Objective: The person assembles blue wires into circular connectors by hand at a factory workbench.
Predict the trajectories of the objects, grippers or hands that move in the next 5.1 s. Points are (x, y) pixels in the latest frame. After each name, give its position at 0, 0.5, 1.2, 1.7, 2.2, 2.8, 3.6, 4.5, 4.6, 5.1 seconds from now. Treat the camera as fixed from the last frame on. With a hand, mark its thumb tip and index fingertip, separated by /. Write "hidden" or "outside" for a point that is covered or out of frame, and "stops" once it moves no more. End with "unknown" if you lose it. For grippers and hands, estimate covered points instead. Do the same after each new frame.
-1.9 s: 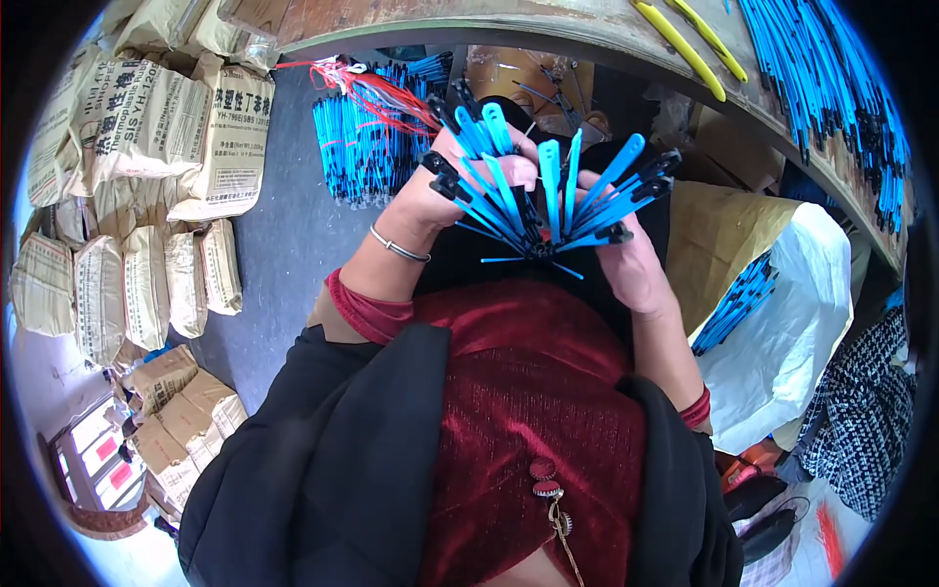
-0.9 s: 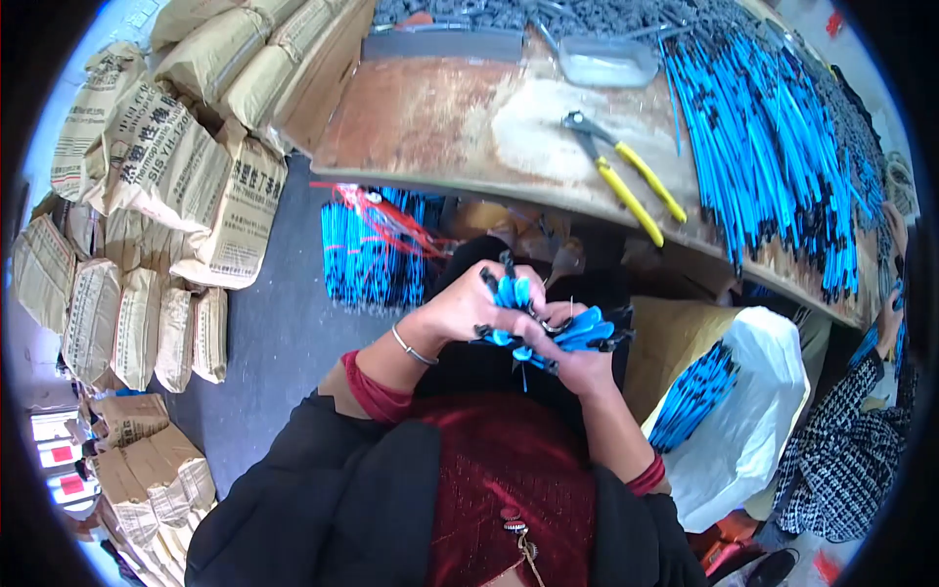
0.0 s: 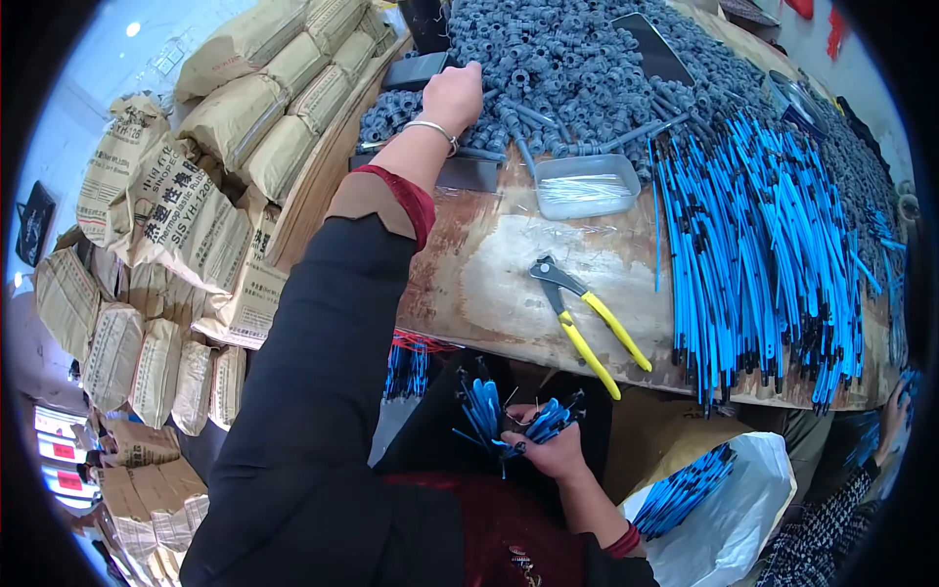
bundle of blue ribs with black tips, joined at one end: (511, 420) (481, 445) (476, 481) (479, 475) (486, 462) (491, 488) (509, 483) (505, 488) stops
gray round plastic connector: hidden (456, 345) (474, 470) (476, 470) (493, 448) (497, 478) (518, 470) (512, 477) stops
left hand: (470, 89)/(466, 75) (451, 359)/(463, 310) (457, 472)/(481, 458) (460, 473)/(485, 461) (458, 484)/(492, 463) (487, 489)/(501, 470) (505, 482)/(518, 462) (494, 487)/(509, 465) (493, 491)/(509, 470) (494, 476)/(521, 451)
right hand: (504, 440)/(523, 424) (484, 462)/(486, 439) (475, 490)/(486, 468) (479, 484)/(496, 456) (486, 466)/(513, 444) (519, 493)/(510, 472) (511, 482)/(534, 463) (510, 493)/(525, 479) (510, 496)/(524, 481) (500, 501)/(490, 449)

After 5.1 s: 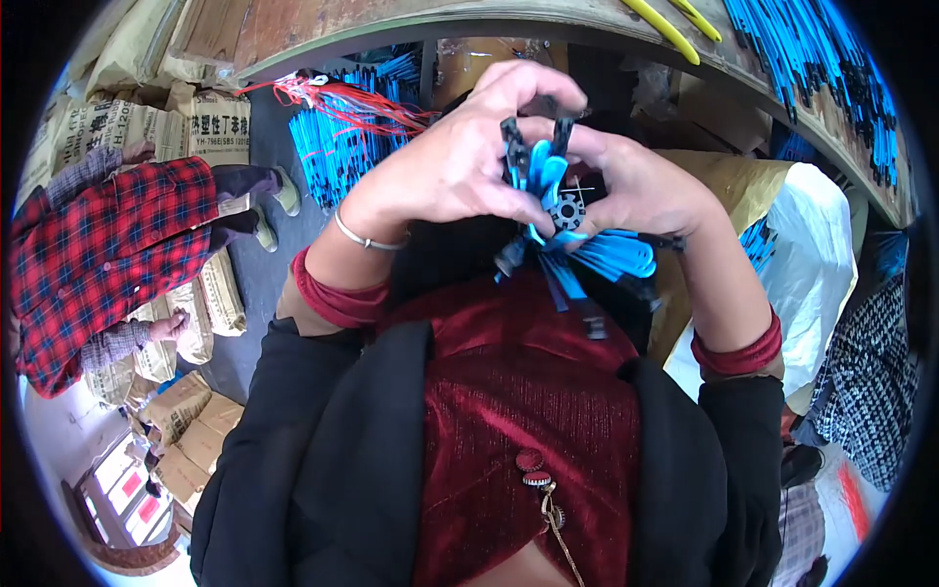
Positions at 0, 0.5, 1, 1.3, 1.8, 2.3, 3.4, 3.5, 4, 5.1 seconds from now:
bundle of blue ribs with black tips, joined at one end: (565, 227) (548, 176) (544, 171) (548, 181) (539, 183) (540, 191) (573, 163) (568, 156) (583, 193) (554, 207)
gray round plastic connector: (568, 211) (551, 170) (543, 177) (539, 180) (533, 186) (533, 190) (574, 158) (568, 153) hidden (542, 208)
yellow-handled pliers: (668, 18) (668, 18) (668, 18) (668, 18) (668, 18) (668, 18) (668, 18) (668, 18) (668, 18) (649, 240)
left hand: (547, 209)/(582, 152) (516, 222)/(525, 159) (547, 193)/(523, 148) (551, 214)/(530, 178) (538, 212)/(521, 183) (548, 211)/(543, 171) (582, 178)/(563, 125) (581, 177)/(564, 125) (577, 212)/(575, 170) (573, 254)/(581, 213)
right hand: (563, 250)/(529, 171) (536, 209)/(551, 142) (523, 194)/(552, 141) (542, 202)/(590, 155) (548, 216)/(546, 174) (550, 220)/(546, 195) (603, 172)/(596, 160) (605, 171)/(593, 154) (599, 191)/(599, 203) (665, 244)/(666, 217)

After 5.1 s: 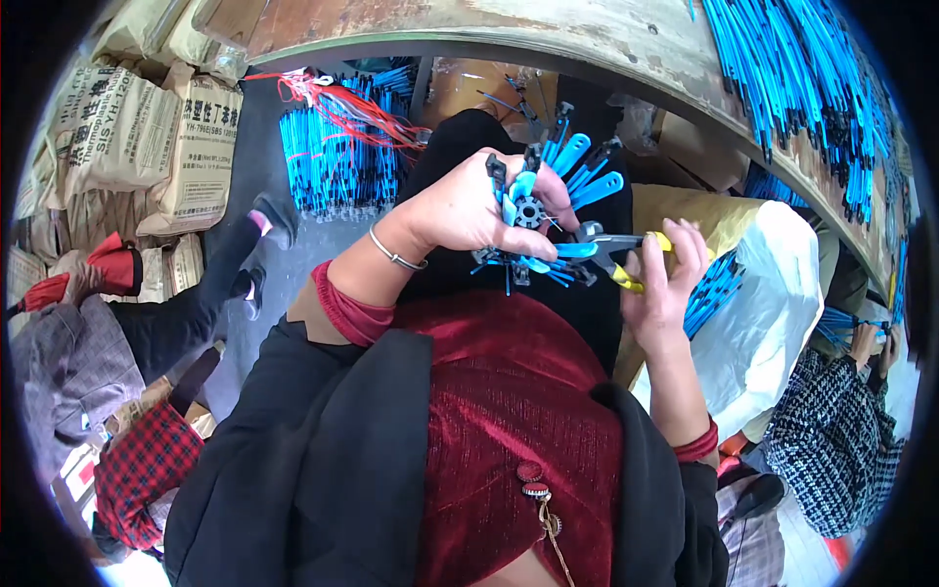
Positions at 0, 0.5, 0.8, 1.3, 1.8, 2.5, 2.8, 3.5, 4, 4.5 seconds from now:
bundle of blue ribs with black tips, joined at one end: (540, 213) (544, 196) (527, 189) (517, 181) (521, 183) (540, 196) (531, 192) (545, 222) (539, 207) (541, 213)
gray round plastic connector: (528, 213) (537, 197) (524, 195) (510, 180) (514, 185) (530, 195) (525, 191) (539, 224) (528, 206) (530, 211)
yellow-handled pliers: (624, 252) (612, 223) (597, 238) (591, 221) (593, 225) (598, 240) (583, 251) (591, 297) (595, 255) (608, 271)
left hand: (554, 258)/(564, 220) (560, 239)/(563, 193) (540, 235)/(553, 184) (537, 227)/(540, 187) (537, 237)/(546, 194) (552, 242)/(556, 200) (548, 239)/(549, 199) (547, 276)/(567, 231) (552, 256)/(556, 213) (551, 259)/(555, 222)
right hand: (638, 260)/(642, 231) (635, 237)/(628, 208) (628, 278)/(607, 218) (602, 278)/(612, 215) (599, 275)/(611, 217) (642, 287)/(622, 215) (588, 269)/(580, 233) (613, 349)/(586, 283) (606, 290)/(606, 241) (624, 309)/(618, 293)

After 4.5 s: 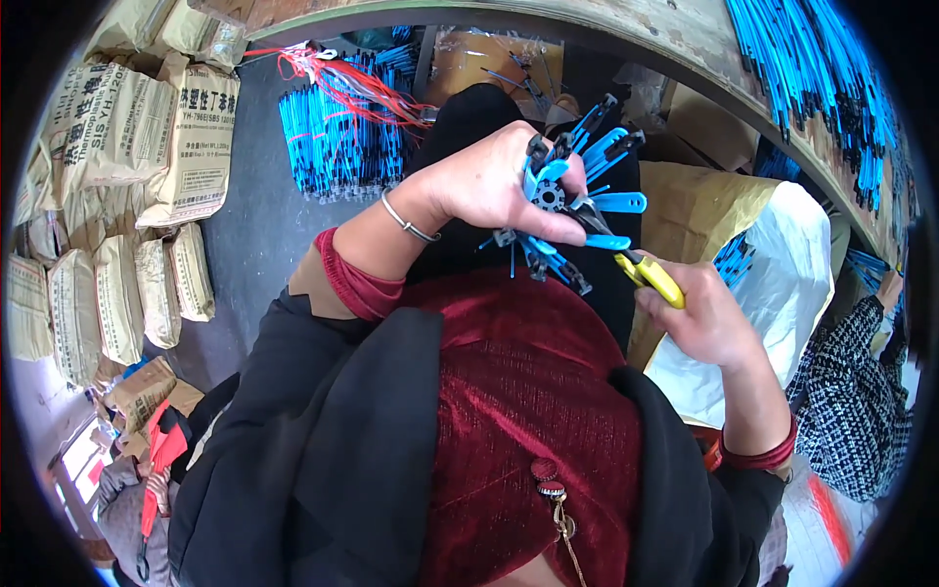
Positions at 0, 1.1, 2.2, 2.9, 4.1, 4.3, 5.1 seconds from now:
bundle of blue ribs with black tips, joined at one end: (562, 198) (545, 192) outside outside stops
yellow-handled pliers: (628, 258) (610, 253) outside outside stops
right hand: (643, 297)/(636, 279) (622, 291)/(616, 268) (616, 15)/outside outside outside outside (715, 8)/(725, 15)

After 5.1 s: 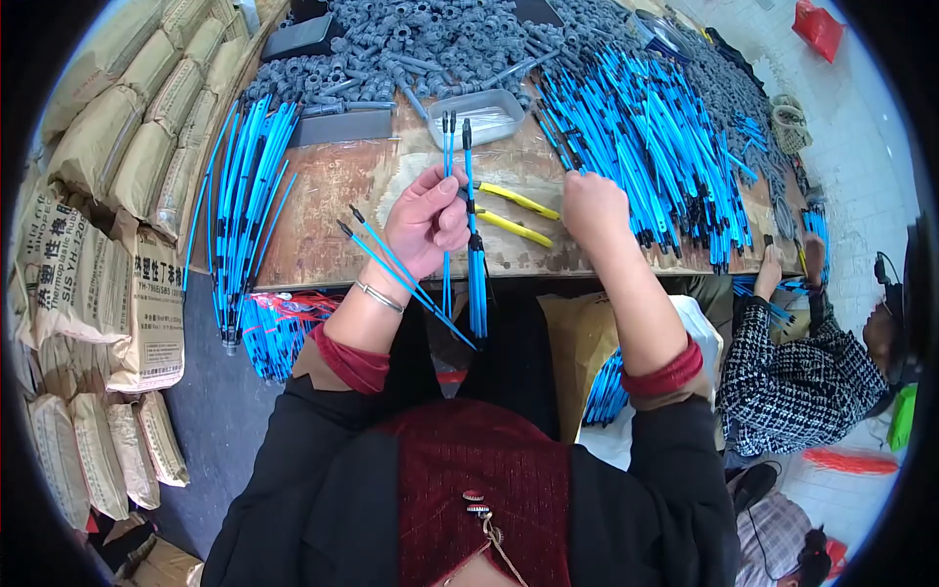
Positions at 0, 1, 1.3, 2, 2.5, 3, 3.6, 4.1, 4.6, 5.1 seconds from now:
left hand: (437, 185)/(450, 180) (459, 178)/(473, 169) (455, 181)/(466, 168) (443, 179)/(457, 175) (439, 185)/(452, 177) (433, 169)/(449, 160) (436, 190)/(449, 180) (430, 183)/(446, 174) (437, 181)/(451, 176) (442, 186)/(452, 162)
right hand: (557, 189)/(567, 189) (551, 227)/(549, 216) (526, 230)/(531, 225) (676, 154)/(649, 151) (573, 151)/(593, 158) (645, 122)/(640, 137) (577, 137)/(574, 130) (600, 116)/(609, 109) (496, 251)/(508, 242) (554, 150)/(567, 149)

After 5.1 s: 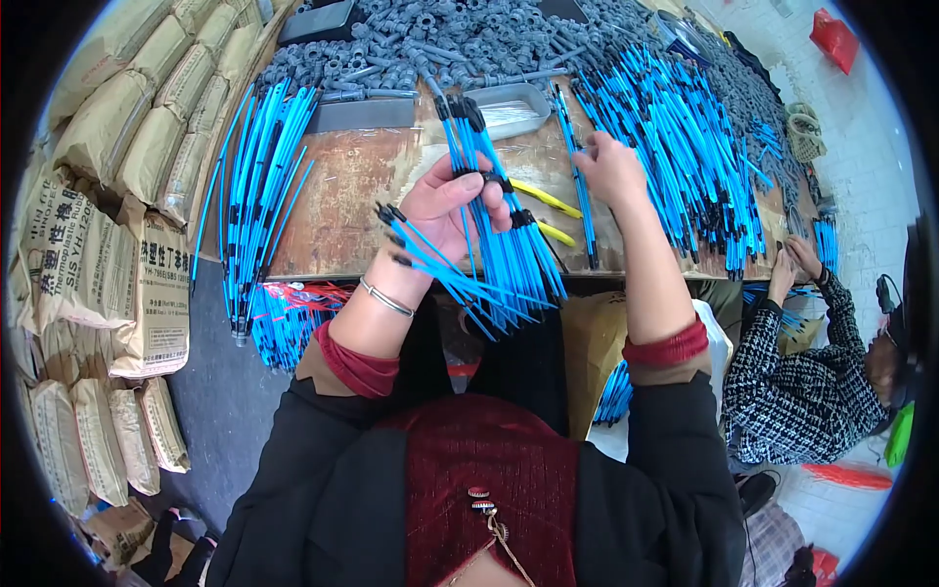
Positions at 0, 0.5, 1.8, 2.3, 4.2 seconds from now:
yellow-handled pliers: (534, 207) (534, 207) (534, 207) (513, 201) (568, 214)
bunch of loose blue ribs with black tips: (484, 223) (479, 232) (461, 312) (476, 280) (462, 276)
left hand: (470, 179)/(482, 155) (466, 177)/(477, 160) (488, 299)/(495, 284) (495, 279)/(502, 256) (478, 261)/(486, 250)
right hand: (578, 149)/(591, 148) (665, 139)/(663, 138) (545, 176)/(543, 138) (523, 209)/(532, 180) (516, 137)/(511, 133)

